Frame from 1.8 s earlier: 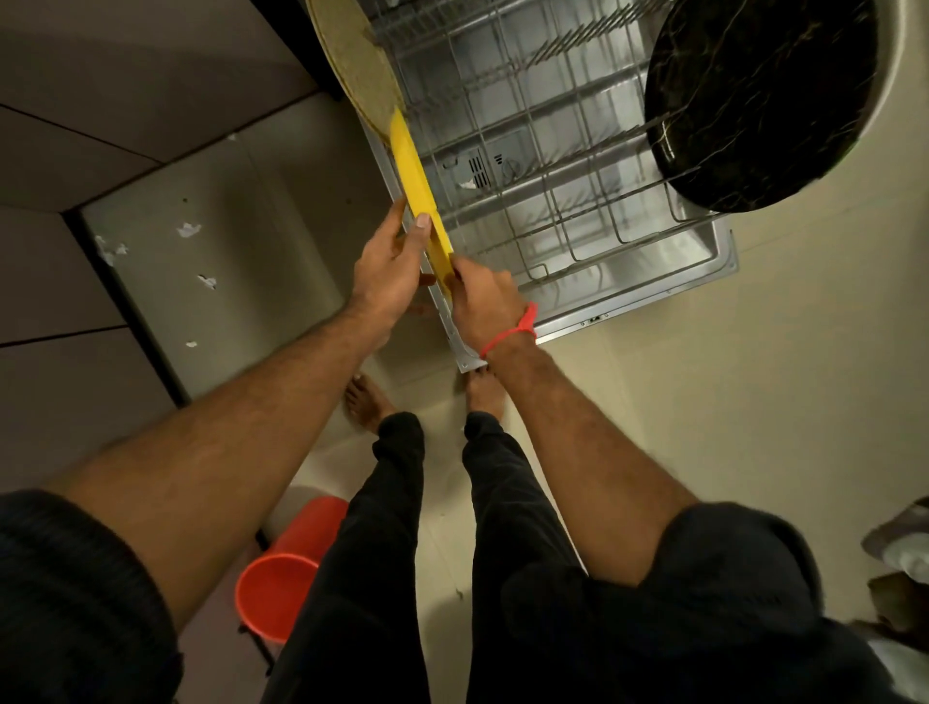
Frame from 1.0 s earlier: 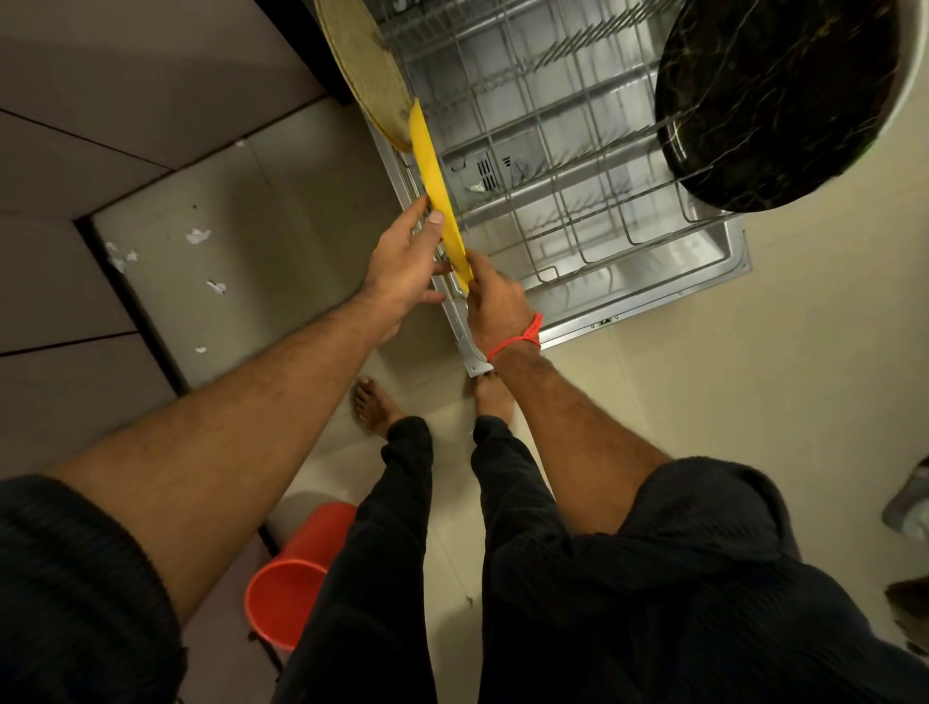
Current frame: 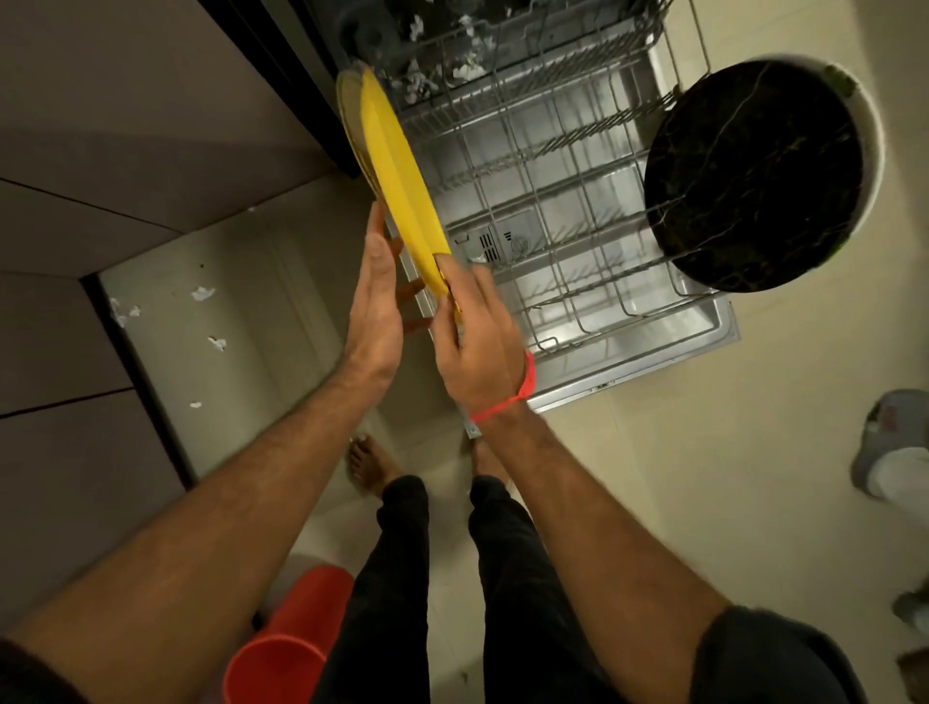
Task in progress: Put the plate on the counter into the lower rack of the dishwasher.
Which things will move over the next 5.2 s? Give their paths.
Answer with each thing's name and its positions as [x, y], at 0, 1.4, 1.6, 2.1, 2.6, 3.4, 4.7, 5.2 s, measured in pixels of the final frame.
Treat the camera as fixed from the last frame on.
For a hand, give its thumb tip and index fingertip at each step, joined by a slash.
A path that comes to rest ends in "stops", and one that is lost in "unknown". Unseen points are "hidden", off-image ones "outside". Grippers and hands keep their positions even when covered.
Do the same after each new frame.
yellow plate: [405, 189] [462, 301] [460, 290] [456, 277] [463, 272] [460, 301] stops
left hand: [383, 243]/[390, 219] [441, 289]/[415, 253] [454, 281]/[416, 236] [464, 267]/[424, 230] [489, 289]/[438, 231] [427, 288]/[396, 260] unknown
right hand: [448, 307]/[442, 265] [489, 385]/[481, 363] [481, 375]/[477, 351] [474, 363]/[467, 342] [500, 375]/[490, 359] [509, 358]/[492, 298] unknown

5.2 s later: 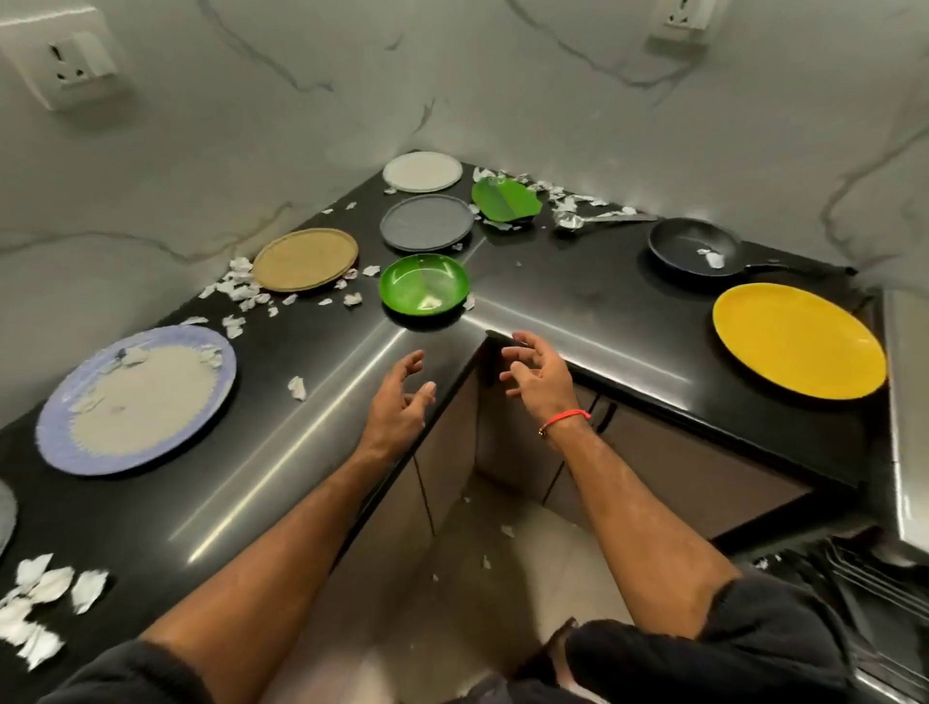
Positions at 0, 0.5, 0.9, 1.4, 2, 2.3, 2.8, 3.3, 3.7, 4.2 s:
blue frying pan with black handle: [695, 248] [695, 248] [695, 248] [688, 231] [684, 214] [675, 277] [676, 361] [680, 517] outside outside
left hand: [433, 383]/[424, 351] [623, 302]/[613, 285] [678, 252]/[646, 262] [655, 249]/[662, 251] [648, 257]/[660, 268] [609, 308]/[615, 310] [595, 358]/[601, 361] [581, 496]/[588, 497] outside/[735, 698] outside
right hand: [522, 367]/[517, 337] [732, 313]/[738, 290] [758, 285]/[764, 272] [751, 248]/[773, 243] [772, 146]/[738, 162] [807, 229]/[735, 239] [795, 449]/[746, 416] outside/[841, 580] outside outside

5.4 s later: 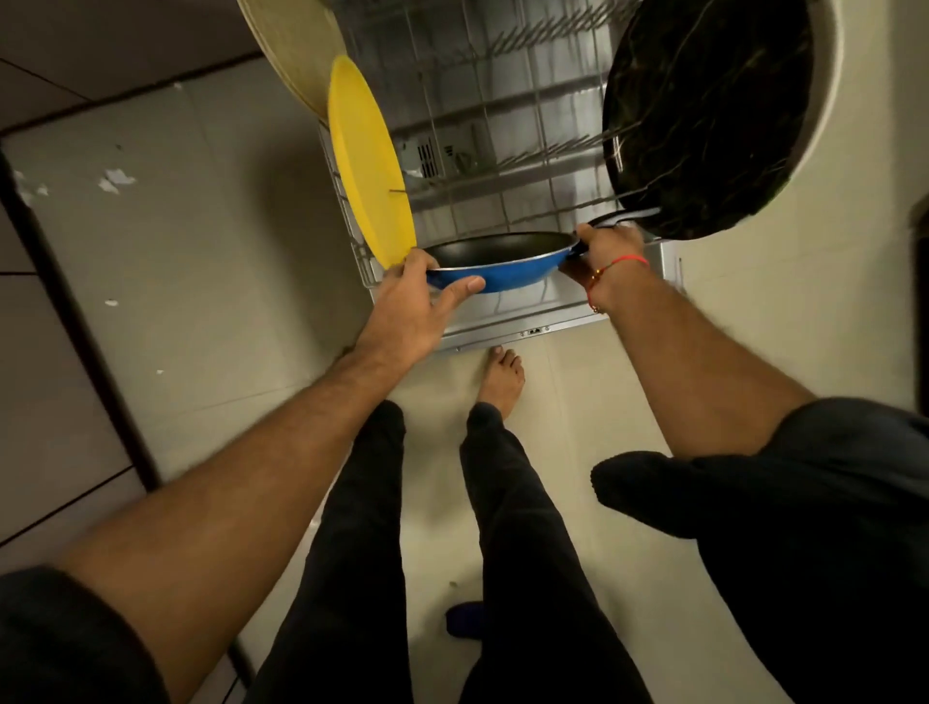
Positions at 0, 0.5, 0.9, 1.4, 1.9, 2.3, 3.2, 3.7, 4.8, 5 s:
blue frying pan with black handle: [498, 260] [508, 235] [507, 251] [496, 251] [486, 249] stops
left hand: [476, 274]/[440, 271] [499, 222]/[455, 240] [497, 261]/[469, 250] [457, 281]/[440, 239] outside unknown
right hand: [572, 236]/[578, 233] [578, 219]/[572, 213] [574, 216]/[567, 210] [550, 220]/[540, 213] outside unknown

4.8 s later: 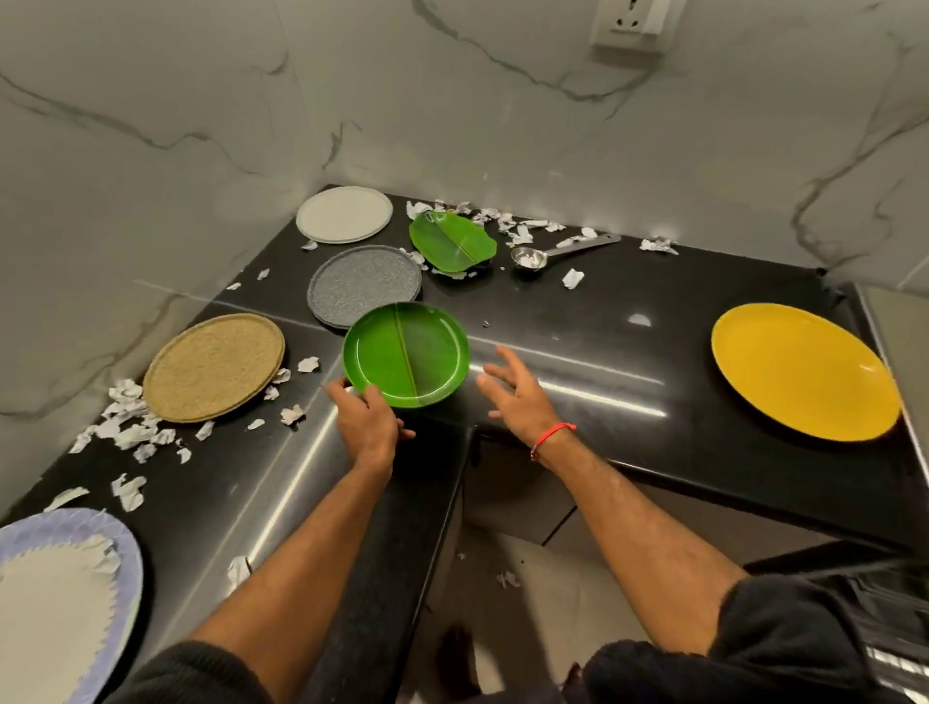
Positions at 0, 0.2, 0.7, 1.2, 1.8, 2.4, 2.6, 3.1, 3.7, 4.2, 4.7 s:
round green plate: [406, 354] [532, 387] [904, 633] outside outside outside outside outside stops
left hand: [377, 394]/[367, 386] [491, 428]/[482, 417] [826, 618]/[818, 590] outside outside outside outside outside [790, 568]/[782, 551] [548, 373]/[549, 366] [461, 289]/[463, 287]
right hand: [484, 379]/[501, 351] [583, 398]/[589, 381] outside outside outside outside outside outside [907, 566]/[878, 539] [634, 375]/[620, 359] [520, 304]/[517, 285]

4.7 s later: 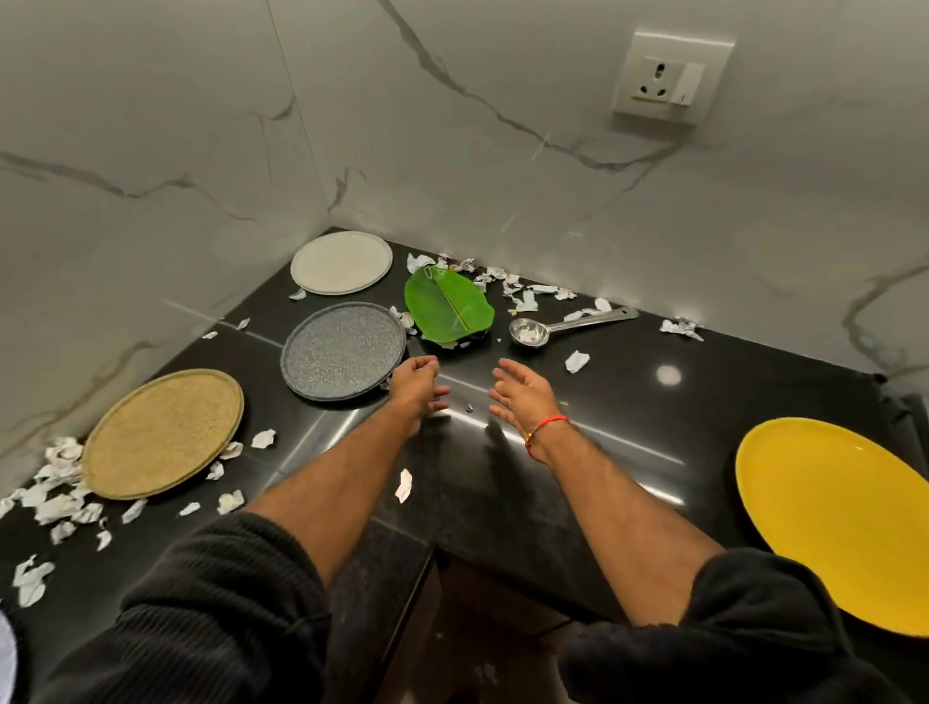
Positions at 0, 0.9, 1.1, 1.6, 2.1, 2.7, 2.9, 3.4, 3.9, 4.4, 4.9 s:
green leaf-shaped dish: [447, 305] [458, 329] [471, 364] [664, 592] outside outside outside outside outside outside outside
left hand: [435, 366]/[439, 363] [430, 362]/[428, 364] [412, 384]/[413, 388] [601, 571]/[608, 562] outside outside outside outside outside outside outside
right hand: [498, 394]/[498, 367] [515, 369]/[532, 354] [540, 367]/[578, 352] [812, 650]/[821, 620] outside outside outside outside outside outside outside

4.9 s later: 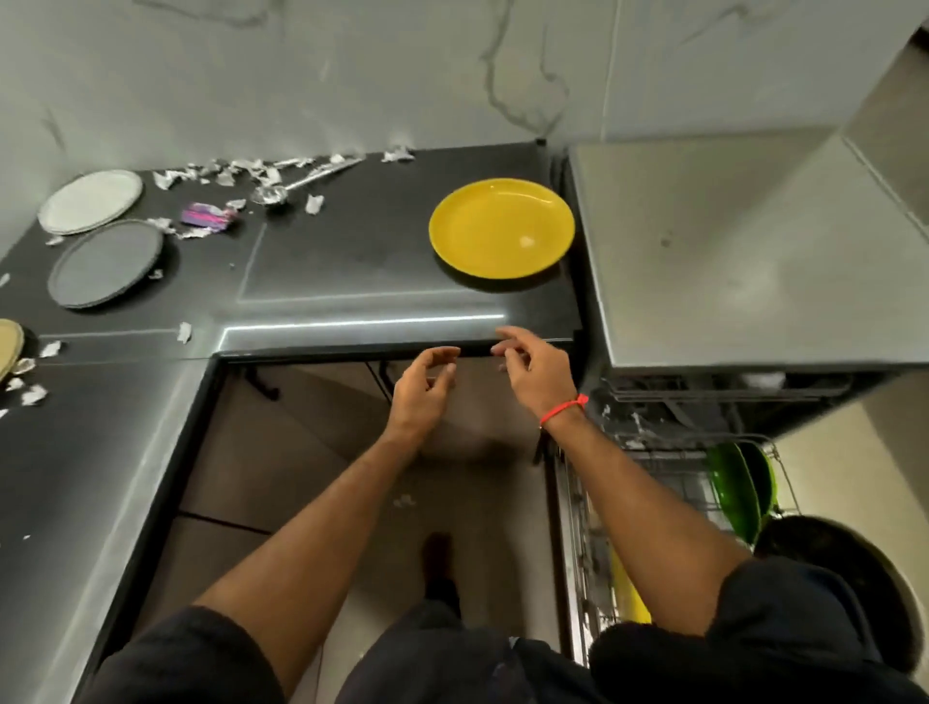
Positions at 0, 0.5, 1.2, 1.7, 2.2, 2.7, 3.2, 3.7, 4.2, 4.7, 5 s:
yellow plate: [501, 228] [498, 229] [559, 258] [708, 500] [653, 464] [645, 459] [652, 461] [654, 463] [654, 463] [654, 463] hidden
left hand: [451, 366]/[455, 350] [405, 305]/[414, 295] [484, 315]/[496, 309] [694, 486]/[679, 470] [629, 472]/[624, 450] [643, 467]/[620, 431] [638, 468]/[623, 441] [644, 475]/[623, 445] [636, 475]/[639, 476] [504, 378]/[509, 369] [363, 318]/[373, 309]
right hand: [511, 345]/[499, 324] [516, 293]/[506, 277] [631, 325]/[643, 308] [719, 566]/[722, 544] [634, 518]/[636, 489] [630, 509]/[640, 485] [638, 510]/[645, 486] [662, 531]/[667, 499] [668, 504]/[653, 477] [559, 391]/[542, 363] [426, 324]/[409, 298]

